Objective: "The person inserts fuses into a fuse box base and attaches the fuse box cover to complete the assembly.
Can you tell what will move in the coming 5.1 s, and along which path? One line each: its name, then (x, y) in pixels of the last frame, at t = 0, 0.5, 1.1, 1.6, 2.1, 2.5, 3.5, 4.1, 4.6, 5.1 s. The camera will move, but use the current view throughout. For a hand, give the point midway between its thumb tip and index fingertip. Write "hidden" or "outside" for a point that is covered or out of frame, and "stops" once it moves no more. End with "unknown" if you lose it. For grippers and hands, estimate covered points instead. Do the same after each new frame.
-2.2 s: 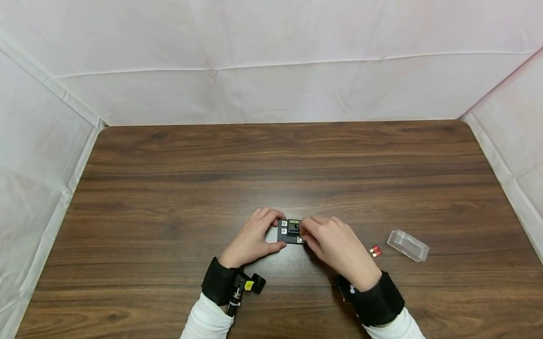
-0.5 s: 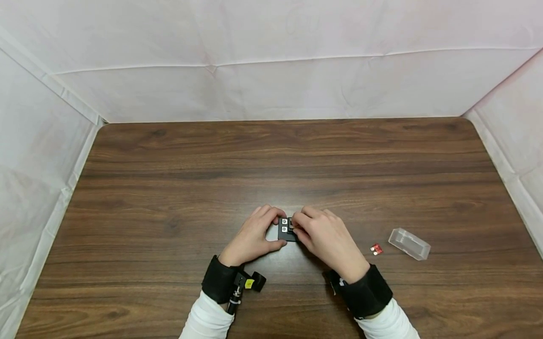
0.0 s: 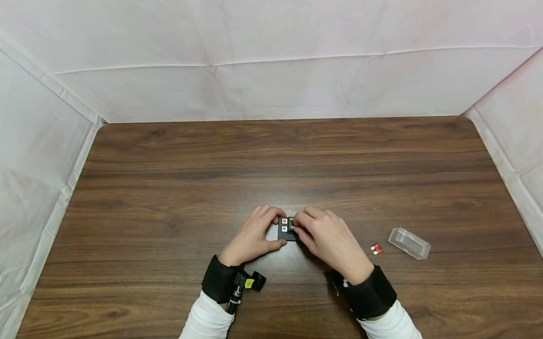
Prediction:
right hand: (297, 226) (297, 227) (298, 226) (299, 225) (301, 224) (299, 223) (297, 225) (306, 224) (309, 225) (316, 226)

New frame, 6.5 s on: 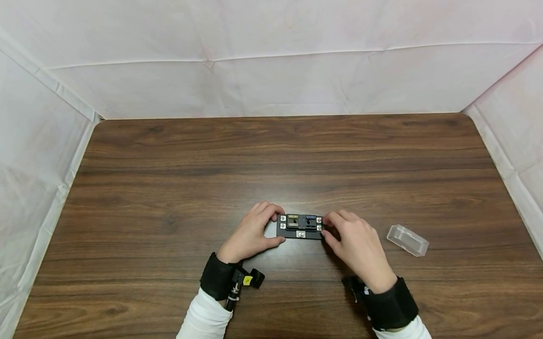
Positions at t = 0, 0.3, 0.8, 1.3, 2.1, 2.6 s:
right hand: (324, 226) (326, 227) (328, 229) (330, 229) (335, 230) unknown

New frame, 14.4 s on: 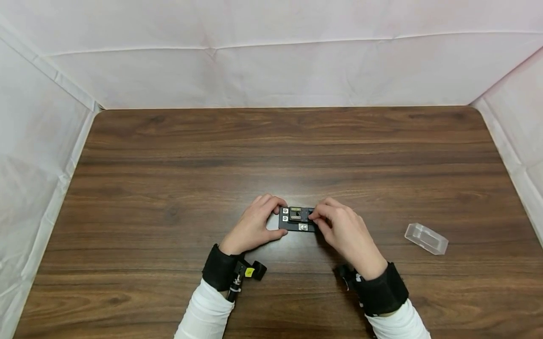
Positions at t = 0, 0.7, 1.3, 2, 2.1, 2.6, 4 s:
right hand: (314, 218) (313, 219) (321, 215) stops

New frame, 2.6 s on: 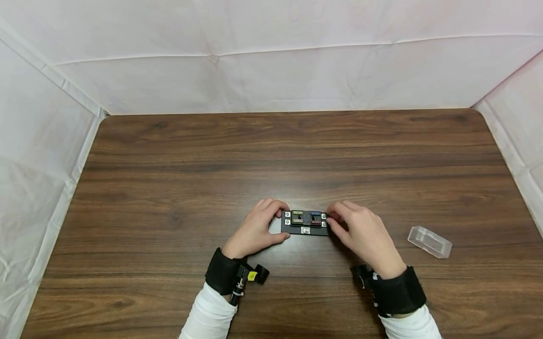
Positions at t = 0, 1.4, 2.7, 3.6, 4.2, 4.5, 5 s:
right hand: (328, 216) (327, 218) (333, 215) (338, 213) (343, 212) (346, 210) unknown

